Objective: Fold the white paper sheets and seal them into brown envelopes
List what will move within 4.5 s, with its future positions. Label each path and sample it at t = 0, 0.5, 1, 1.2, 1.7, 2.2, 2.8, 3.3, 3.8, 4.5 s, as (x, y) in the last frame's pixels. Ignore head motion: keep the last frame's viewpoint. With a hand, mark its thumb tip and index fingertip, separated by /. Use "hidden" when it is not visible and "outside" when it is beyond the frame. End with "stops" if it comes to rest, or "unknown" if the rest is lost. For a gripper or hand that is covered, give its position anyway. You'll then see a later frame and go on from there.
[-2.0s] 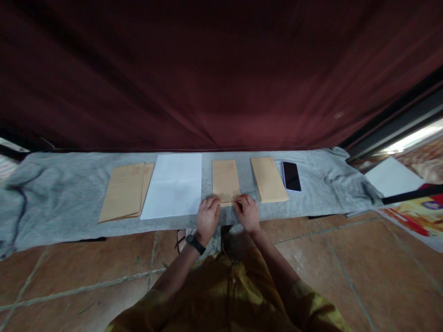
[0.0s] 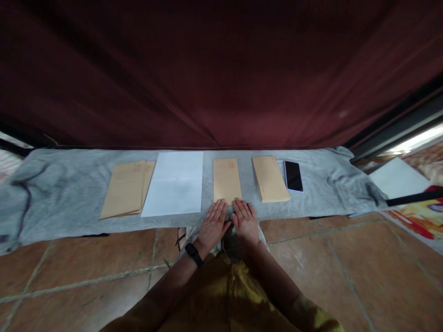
brown envelope: (226, 181) (226, 180) (224, 176) (230, 172) stops
left hand: (228, 221)/(228, 205) (222, 214)/(227, 205) (222, 211)/(226, 199) (225, 205)/(229, 194) (233, 210)/(234, 197) (233, 210)/(234, 198) (232, 210)/(234, 197) (231, 210)/(234, 197) (234, 212)/(235, 197) (237, 214)/(235, 198)
right hand: (234, 216)/(232, 203) (240, 200)/(240, 196) (237, 191)/(242, 192) (239, 187)/(244, 189) (239, 190)/(244, 189) (242, 193)/(244, 190) (235, 201)/(230, 196) (236, 201)/(231, 196) (236, 201)/(231, 195) (241, 203)/(231, 197)

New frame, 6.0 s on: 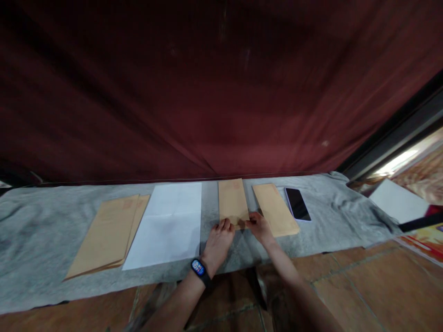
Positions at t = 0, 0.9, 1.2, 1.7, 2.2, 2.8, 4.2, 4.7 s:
left hand: (227, 234)/(233, 231) (242, 245)/(239, 227) (241, 245)/(239, 228) (242, 246)/(236, 226) (231, 247)/(223, 227) (239, 246)/(239, 227) (231, 240)/(228, 225) (223, 227)/(220, 217)
right hand: (247, 223)/(246, 220) (246, 220)/(241, 214) (234, 236)/(231, 223) (240, 240)/(238, 225) (241, 240)/(244, 223) (242, 238)/(241, 222) (237, 239)/(238, 223) (232, 242)/(232, 224)

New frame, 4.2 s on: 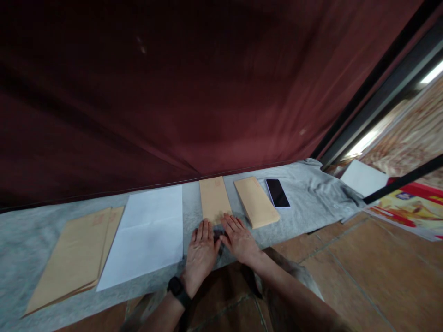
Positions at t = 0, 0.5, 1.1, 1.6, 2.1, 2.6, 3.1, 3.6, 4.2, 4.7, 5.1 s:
brown envelope: (215, 199) (215, 200) (215, 198) (214, 195) (225, 184) (216, 203) stops
left hand: (216, 238)/(212, 225) (207, 228)/(204, 218) (208, 223)/(207, 228) (218, 216)/(215, 222) (213, 216)/(210, 215) (213, 223)/(210, 218) (210, 224)/(209, 216) (206, 225)/(205, 213) (226, 241)/(229, 225) (228, 242)/(227, 226) (225, 242)/(224, 227)
right hand: (222, 237)/(221, 221) (217, 240)/(216, 223) (216, 234)/(215, 220) (226, 221)/(220, 212) (233, 205)/(232, 210) (225, 221)/(221, 226) (222, 234)/(218, 223) (226, 235)/(223, 222) (232, 237)/(224, 224) (233, 234)/(229, 223) (235, 232)/(230, 223)

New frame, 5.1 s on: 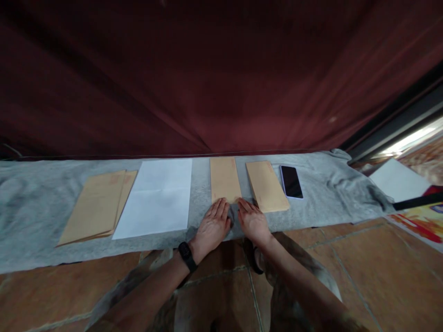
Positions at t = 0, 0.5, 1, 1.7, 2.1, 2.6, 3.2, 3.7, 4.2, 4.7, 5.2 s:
left hand: (228, 220)/(230, 206) (224, 219)/(226, 205) (222, 220)/(226, 207) (223, 218)/(227, 204) (228, 216)/(228, 205) (228, 217)/(229, 206) (226, 219)/(222, 203) (228, 216)/(226, 204) (233, 214)/(239, 201) (236, 197)/(239, 187) (238, 182)/(239, 174)
right hand: (240, 212)/(236, 203) (235, 211)/(233, 201) (221, 211)/(222, 198) (225, 198)/(225, 185) (228, 193)/(227, 182) (236, 198)/(230, 191) (237, 203)/(233, 192) (235, 213)/(234, 201) stops

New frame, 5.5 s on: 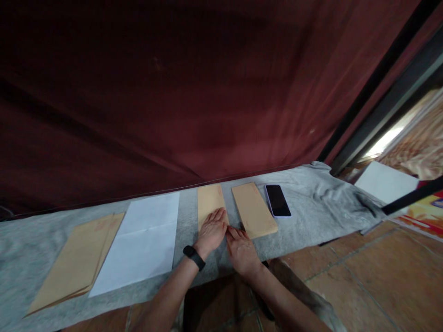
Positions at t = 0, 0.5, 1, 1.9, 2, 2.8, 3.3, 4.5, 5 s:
brown envelope: (211, 206) (212, 209) (211, 210) (212, 210) (212, 210) (212, 209) (211, 206) (246, 201) (251, 206)
left hand: (224, 223)/(226, 213) (222, 253)/(225, 234) (221, 253)/(221, 235) (220, 252)/(218, 235) (220, 251)/(218, 235) (207, 244)/(210, 234) (204, 235)/(206, 225) (246, 220)/(243, 214) (251, 221)/(248, 215)
right hand: (228, 242)/(223, 230) (231, 241)/(224, 232) (223, 244)/(222, 232) (221, 247)/(220, 234) (222, 246)/(220, 233) (230, 232)/(229, 221) unknown

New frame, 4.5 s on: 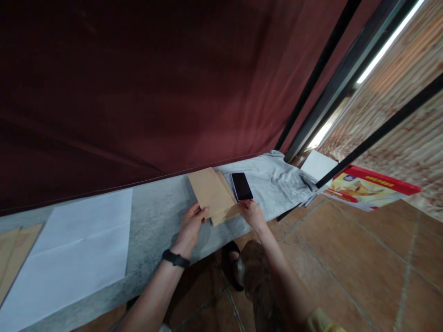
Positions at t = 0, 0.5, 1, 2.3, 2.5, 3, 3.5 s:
left hand: (210, 209)/(208, 204) (216, 210)/(213, 205) (213, 216)/(214, 213) (217, 223)/(217, 211) stops
right hand: (243, 205)/(237, 205) (241, 206)/(235, 207) (240, 207)/(235, 208) (239, 215)/(235, 210) (239, 214)/(236, 212) stops

